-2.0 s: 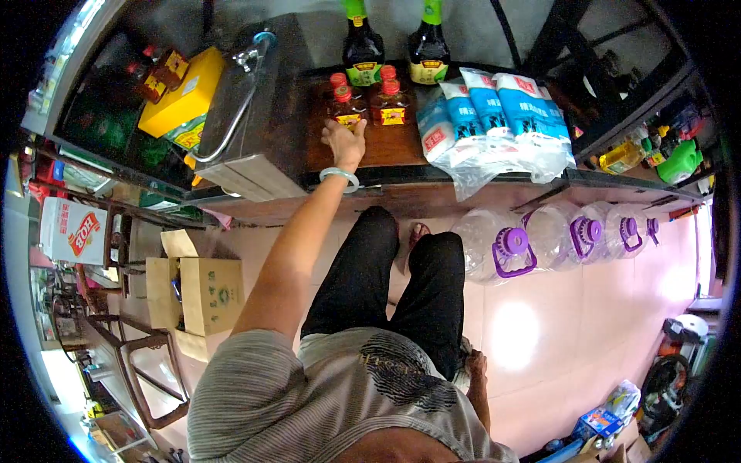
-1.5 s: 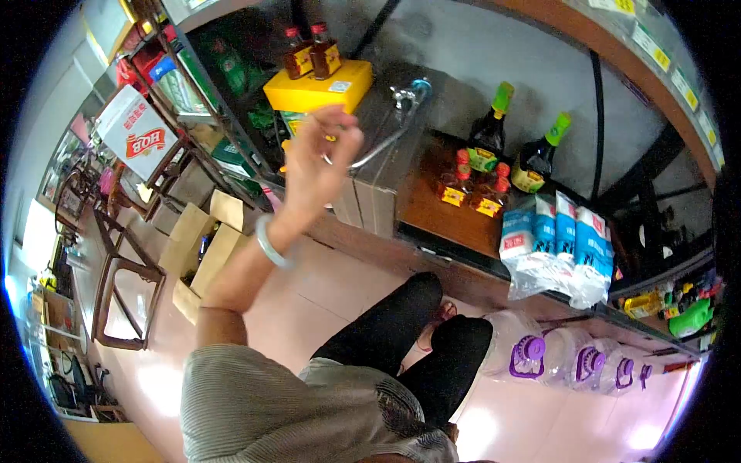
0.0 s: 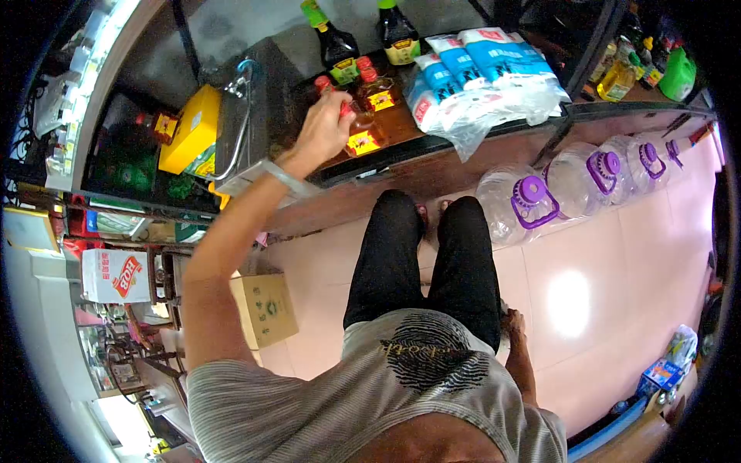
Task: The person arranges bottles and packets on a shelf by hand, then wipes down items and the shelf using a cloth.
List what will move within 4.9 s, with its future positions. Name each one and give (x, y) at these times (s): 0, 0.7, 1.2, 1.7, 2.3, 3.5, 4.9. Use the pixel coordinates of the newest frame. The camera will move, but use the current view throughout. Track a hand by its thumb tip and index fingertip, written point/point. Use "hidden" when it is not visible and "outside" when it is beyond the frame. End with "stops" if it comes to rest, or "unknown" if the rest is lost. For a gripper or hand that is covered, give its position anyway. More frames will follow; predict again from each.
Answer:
small red-capped amber bottle: (360, 134) (350, 123) (339, 120) (339, 120) (339, 120) (339, 120) (332, 120)
small red-capped amber bottle: (161, 127) (161, 127) (163, 127) (165, 126) (166, 92) (389, 111) (382, 109)
left hand: (352, 115)/(348, 98) (341, 109)/(336, 92) (175, 109)/(165, 107) (157, 113)/(146, 119) (148, 87)/(134, 95) (389, 103)/(370, 79) (334, 100)/(325, 102)
right hand: (504, 315)/(505, 314) (505, 319)/(508, 318) (514, 328)/(513, 322) (511, 301)/(513, 303) (509, 325)/(510, 326) (510, 322)/(510, 321) (506, 334)/(510, 332)

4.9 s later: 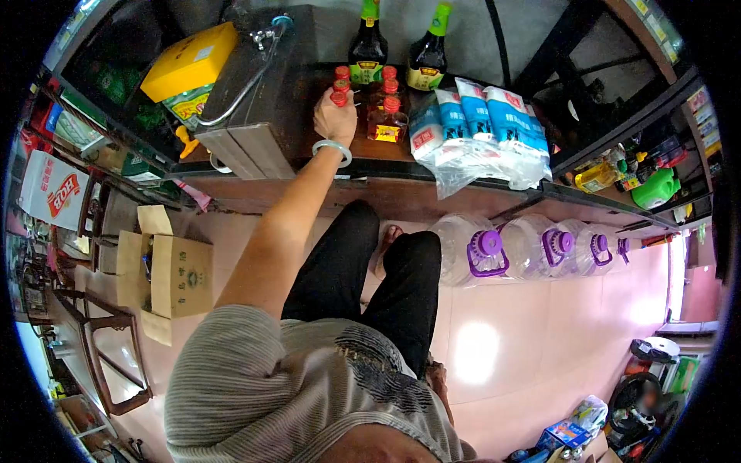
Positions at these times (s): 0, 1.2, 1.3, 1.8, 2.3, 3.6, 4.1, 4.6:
left hand: (350, 94)/(340, 93) (354, 129)/(320, 116) (355, 130)/(321, 115) (392, 151)/(376, 148) (408, 134)/(409, 134) (404, 79)/(391, 77) (400, 84)/(389, 79) (399, 85)/(381, 79)

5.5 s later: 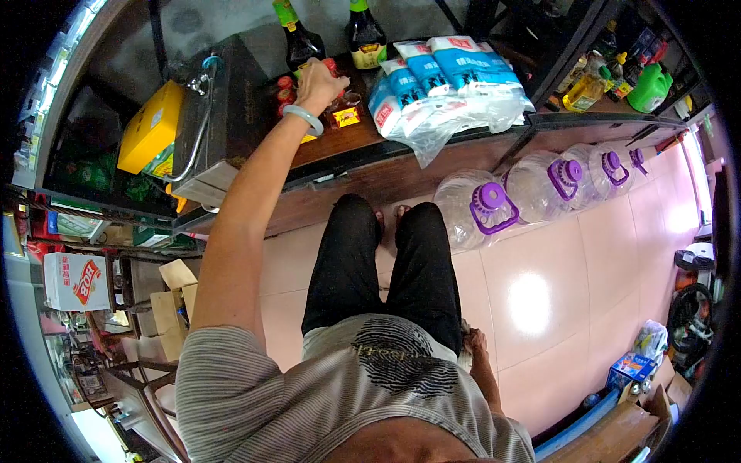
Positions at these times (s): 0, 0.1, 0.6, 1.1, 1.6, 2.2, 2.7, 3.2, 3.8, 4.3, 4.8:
grey striped cloth: (465, 345) (465, 345) (466, 346) hidden hidden hidden hidden hidden hidden (486, 314) (508, 319)
left hand: (345, 77)/(317, 69) (346, 77)/(318, 69) (348, 101)/(331, 94) (295, 304)/(291, 303) (307, 140)/(306, 136) (338, 77)/(320, 80) (344, 72)/(319, 76) (308, 47)/(300, 51) (331, 57)/(316, 55) (413, 269)/(413, 261) (419, 275)/(425, 275)
right hand: (465, 334)/(467, 333) (465, 333)/(466, 332) (464, 333)/(465, 332) (463, 328)/(464, 323) (453, 316)/(456, 311) (460, 336)/(464, 336) (462, 315)/(459, 316) (463, 330)/(465, 334) (461, 325)/(463, 325) (501, 308)/(500, 311) (526, 312)/(520, 310)

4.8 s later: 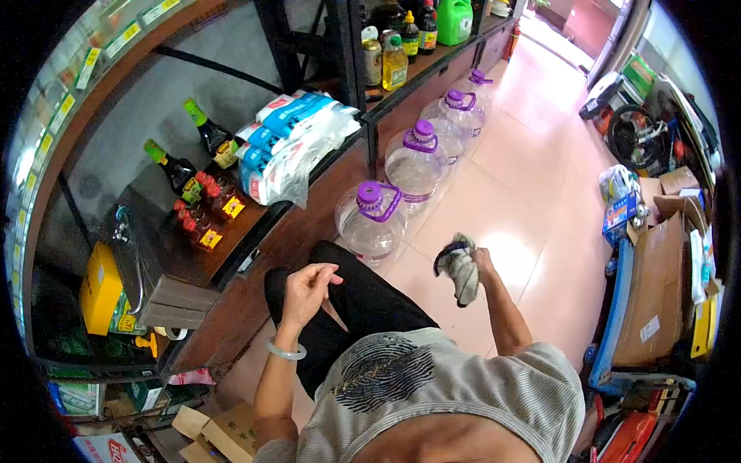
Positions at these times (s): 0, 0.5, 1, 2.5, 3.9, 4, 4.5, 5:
grey striped cloth: (460, 267) (446, 235) (409, 252) (241, 369) (243, 378) (240, 374) (272, 305) (280, 336)
yellow oil bottle: (395, 65) (395, 65) (395, 65) (361, 82) (250, 108) stops
left hand: (330, 268)/(337, 267) (396, 227)/(395, 226) (394, 225)/(413, 229) (229, 371)/(235, 352) (228, 381)/(240, 366) (225, 375)/(238, 359) (237, 295)/(250, 277) (238, 331)/(246, 310)
right hand: (469, 250)/(464, 254) (449, 217)/(447, 230) (416, 211)/(427, 221) (352, 38)/(354, 35) (230, 92)/(230, 77) (213, 106)/(209, 94) (258, 237)/(250, 254) (282, 354)/(256, 313)

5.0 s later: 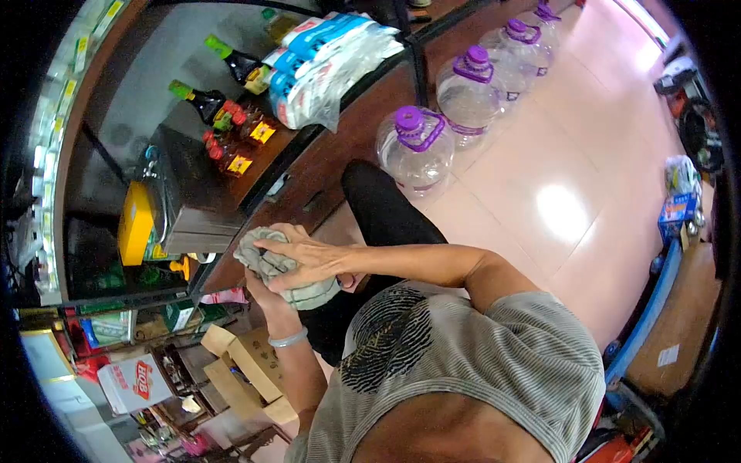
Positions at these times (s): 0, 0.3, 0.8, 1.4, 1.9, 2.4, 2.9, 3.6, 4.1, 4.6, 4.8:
grey striped cloth: (284, 269) (272, 271) (275, 250) (230, 290) (267, 273) (272, 227) (258, 227) (221, 202) (98, 253) (155, 233) (154, 216)
chrome faucet with curved spout: (160, 203) (160, 203) (160, 203) (160, 203) (160, 203) (142, 183) (106, 233) (118, 231) (113, 254) stops
left hand: (245, 261)/(257, 239) (260, 280)/(263, 268) (256, 298)/(267, 294) (227, 302)/(238, 284) (176, 259)/(181, 274) (152, 199)/(147, 201) (111, 241)/(109, 244) (122, 238)/(120, 238) (166, 269)/(165, 267) (160, 257)/(159, 258) (166, 247)/(157, 247)
right hand: (277, 289)/(260, 244) (273, 250)/(265, 253) (268, 211)/(261, 224) (211, 297)/(203, 279) (261, 267)/(259, 258) (258, 212)/(264, 204) (241, 213)/(251, 195) (186, 177)/(205, 155) (102, 248)/(79, 253) (156, 244)/(149, 219) (148, 221)/(142, 198)

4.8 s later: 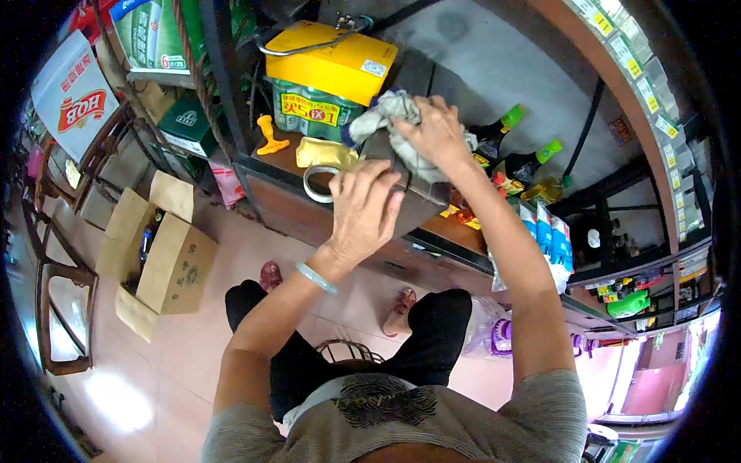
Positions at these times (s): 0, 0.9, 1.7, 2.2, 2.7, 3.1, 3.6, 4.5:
grey striped cloth: (399, 130) (430, 72) (395, 180) (406, 169) (411, 161) (411, 163) (407, 164) (405, 167)
roll of tape: (321, 183) (321, 183) (324, 186) (281, 156) stops
pale yellow packet: (325, 154) (325, 154) (325, 154) (325, 154) (333, 159) (336, 143) (294, 153) (238, 206)
left hand: (398, 196)/(393, 176) (407, 199)/(401, 180) (325, 208)/(323, 197) (282, 172)/(286, 168) (321, 169)/(328, 151) (328, 156)/(327, 143) (283, 152)/(291, 142) (253, 208)/(238, 184)
right hand: (396, 122)/(418, 99) (415, 62)/(429, 57) (404, 186)/(413, 154) (414, 161)/(419, 150) (425, 157)/(427, 149) stops

